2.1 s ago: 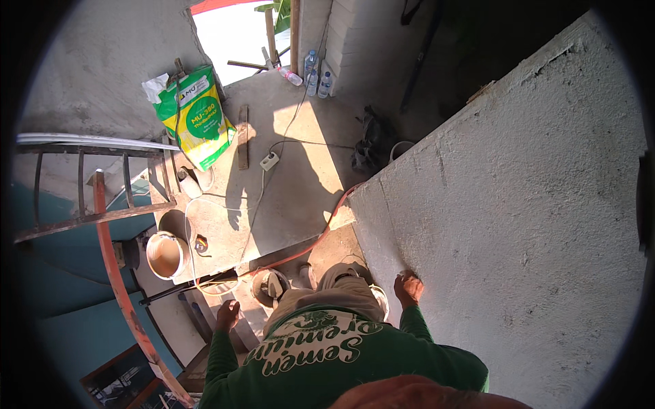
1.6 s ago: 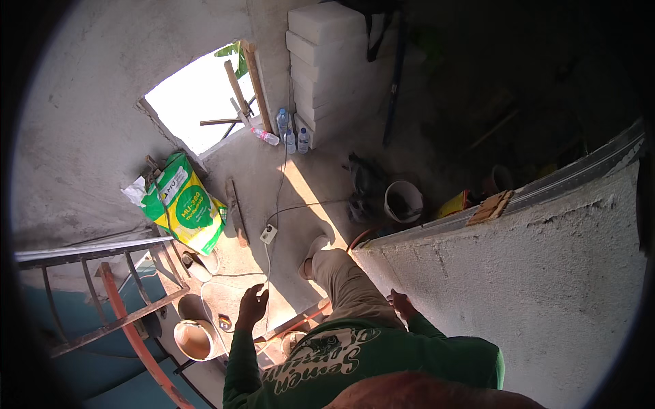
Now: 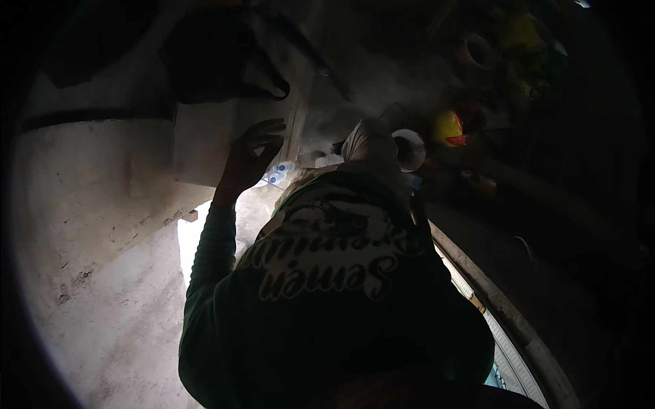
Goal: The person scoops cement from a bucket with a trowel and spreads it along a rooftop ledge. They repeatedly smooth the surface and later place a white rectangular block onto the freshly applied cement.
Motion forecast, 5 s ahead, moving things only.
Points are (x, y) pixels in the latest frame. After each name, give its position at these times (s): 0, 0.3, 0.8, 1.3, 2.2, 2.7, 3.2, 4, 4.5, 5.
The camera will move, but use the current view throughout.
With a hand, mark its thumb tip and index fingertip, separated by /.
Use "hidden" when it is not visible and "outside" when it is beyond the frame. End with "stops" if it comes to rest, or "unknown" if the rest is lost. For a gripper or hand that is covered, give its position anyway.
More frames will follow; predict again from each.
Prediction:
black waist bag: (213, 56) (213, 56) (213, 56) (196, 79) (211, 65) (212, 69) (207, 80) (222, 110) (356, 45) (346, 2)
left hand: (281, 144)/(281, 127) (268, 85)/(266, 71) (301, 8)/(291, 4) (244, 34)/(223, 42) (195, 53)/(166, 53) (191, 60)/(164, 72) (205, 59)/(175, 89) (202, 116)/(199, 129) (344, 29)/(336, 56) (336, 4)/(333, 13)
right hand: (404, 156)/(406, 160) (415, 141)/(417, 148) (429, 74)/(430, 73) (373, 36)/(364, 31) (230, 20)/(199, 10) outside outside outside outside outside

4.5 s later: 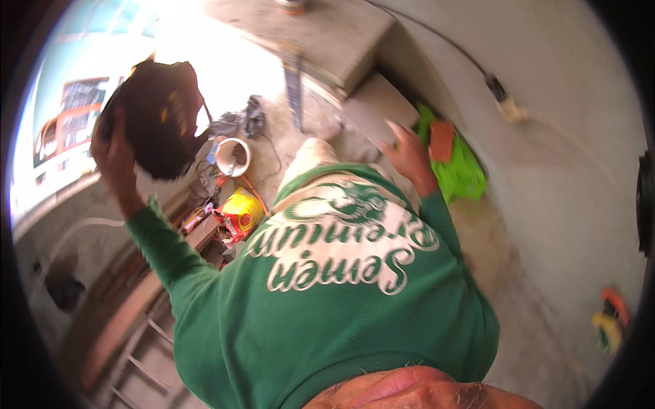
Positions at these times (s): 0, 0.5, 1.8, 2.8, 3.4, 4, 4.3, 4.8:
black waist bag: (156, 118) (301, 151) (429, 164) (459, 166) (457, 161) (465, 166) (464, 165) (473, 174)
blue spirit level: (294, 90) (294, 90) (294, 90) (294, 90) (277, 101) (232, 168) (200, 209) (160, 227)
left hand: (119, 109)/(122, 100) (274, 133)/(273, 126) (368, 144)/(367, 108) (310, 128)/(289, 114) (272, 77)/(259, 74) (192, 162)/(186, 166) (157, 214)/(157, 222) (117, 228)/(117, 237)
right hand: (380, 141)/(389, 121) (322, 183)/(334, 141) (448, 186)/(441, 169) (478, 173)/(481, 160) (476, 181)/(474, 166) (472, 179)/(493, 163) (469, 184)/(497, 181) (454, 176)/(483, 173)

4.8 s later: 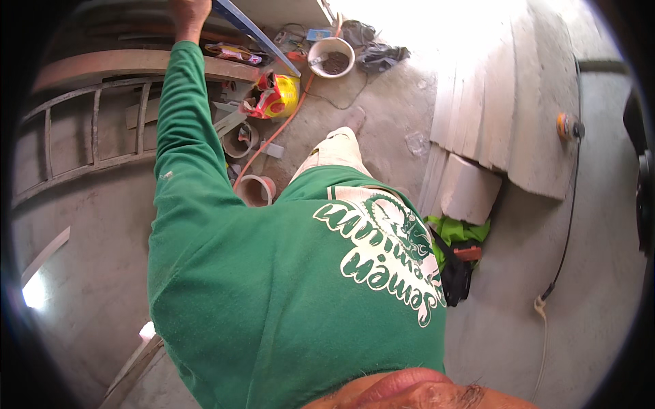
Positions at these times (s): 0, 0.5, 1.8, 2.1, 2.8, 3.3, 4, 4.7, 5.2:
blue spirit level: (251, 31) (251, 4) (258, 14) stops
small orange and black can: (570, 127) (570, 127) hidden (493, 250) (464, 256) (463, 243) stops
short square white block: (470, 190) (470, 190) (470, 190) (470, 190) (470, 190) (470, 190) (466, 199) (430, 185) (374, 123)
left hand: outside outside (286, 88)/(283, 76) (291, 79)/(285, 71) (307, 94)/(306, 82) (311, 101)/(309, 89) (264, 110)/(262, 101) (332, 105)/(330, 101) (347, 106)/(345, 120)
right hand: (440, 271)/(453, 289) (432, 257)/(453, 272) (563, 128)/(588, 148) (486, 234)/(495, 250) (454, 246)/(466, 257) (454, 242)/(468, 251) (456, 225)/(451, 217) (409, 216)/(407, 211) (370, 160)/(371, 157)

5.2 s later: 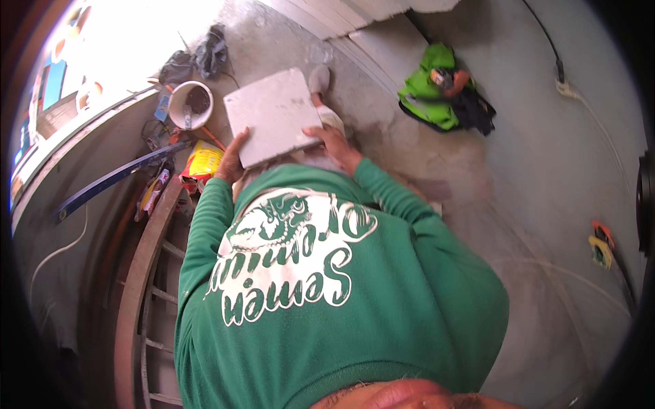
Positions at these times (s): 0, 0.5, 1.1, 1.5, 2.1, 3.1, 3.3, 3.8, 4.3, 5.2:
short square white block: (272, 117) (245, 126) (187, 122) (171, 69) (179, 0) (127, 64) (133, 62) stops
left hand: (244, 129)/(257, 130) (234, 147)/(244, 142) (193, 138)/(202, 132) (171, 92)/(187, 90) (46, 263)/(44, 303) unknown
right hand: (307, 133)/(305, 123) (281, 115)/(292, 107) (253, 69)/(264, 76) (221, 39)/(226, 50) outside (143, 61)/(154, 54) (161, 56)/(171, 47) (234, 15)/(246, 12) (367, 53)/(364, 58) (474, 24)/(459, 19)

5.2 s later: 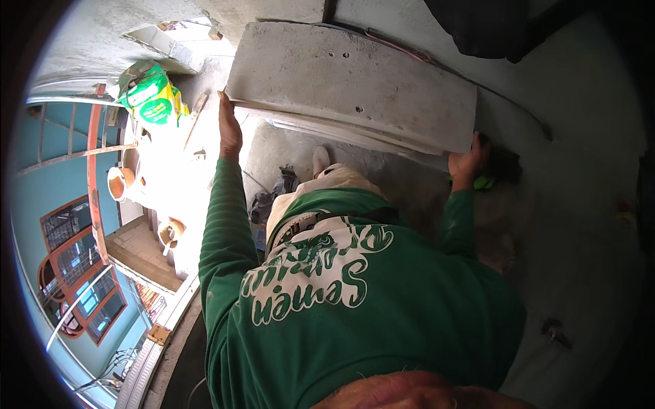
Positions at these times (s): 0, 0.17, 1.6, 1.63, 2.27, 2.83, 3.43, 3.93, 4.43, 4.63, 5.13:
long white block: (353, 87) (351, 88) (362, 79) (366, 79) (385, 42) (315, 45) (232, 142) (228, 153) (179, 181) (181, 188) (189, 189)
left hand: (220, 97)/(223, 88) (215, 97)/(218, 89) (255, 20)/(229, 41) (257, 18)/(230, 41) (319, 48)/(328, 6) (235, 90)/(228, 31) (187, 184)/(162, 179) (234, 209)/(221, 213) (234, 207)/(222, 214) (229, 208)/(220, 215) (229, 212)/(221, 216)
right hand: (482, 135)/(470, 127) (478, 134)/(467, 126) (500, 113)/(501, 112) (499, 110)/(500, 110) (437, 102)/(423, 31) (404, 122)/(368, 17) (216, 168)/(200, 126) (207, 170)/(199, 143) (172, 193)/(160, 176) (181, 198)/(168, 181) (201, 191)/(187, 177)

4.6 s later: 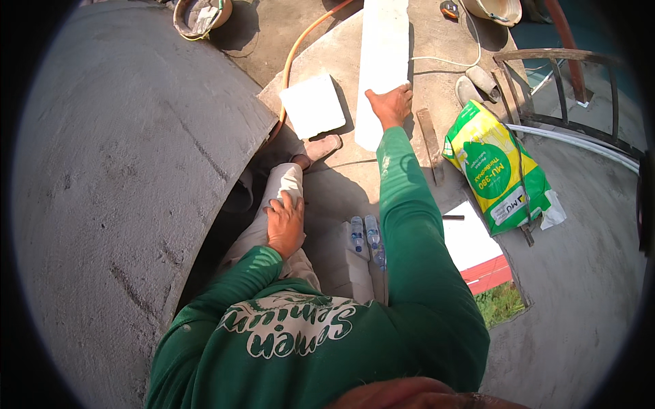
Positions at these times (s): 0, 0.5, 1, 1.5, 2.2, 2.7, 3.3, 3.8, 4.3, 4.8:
long white block: (383, 66) (371, 74) (365, 73) stops
long white block: (340, 377) (340, 377) (340, 377) (340, 377) (331, 371) (322, 378) (334, 391) (340, 408) (339, 386) (335, 393)
left hand: (301, 234)/(298, 196) (297, 231)/(296, 198) (289, 221)/(294, 187) (357, 293)/(354, 270) (394, 320)/(384, 313) (385, 323)/(382, 303) (385, 359)/(393, 352) (354, 376)/(381, 383) (337, 356)/(348, 364) (332, 359)/(344, 370)
right hand: (369, 94)/(410, 87) (350, 126)/(387, 114) (309, 284)/(319, 281) (261, 326)/(261, 319) (290, 339)/(294, 331) (274, 342)/(279, 334) (295, 355)/(296, 347) (308, 363)/(335, 372) (306, 353)/(330, 365) (300, 365)/(326, 372)

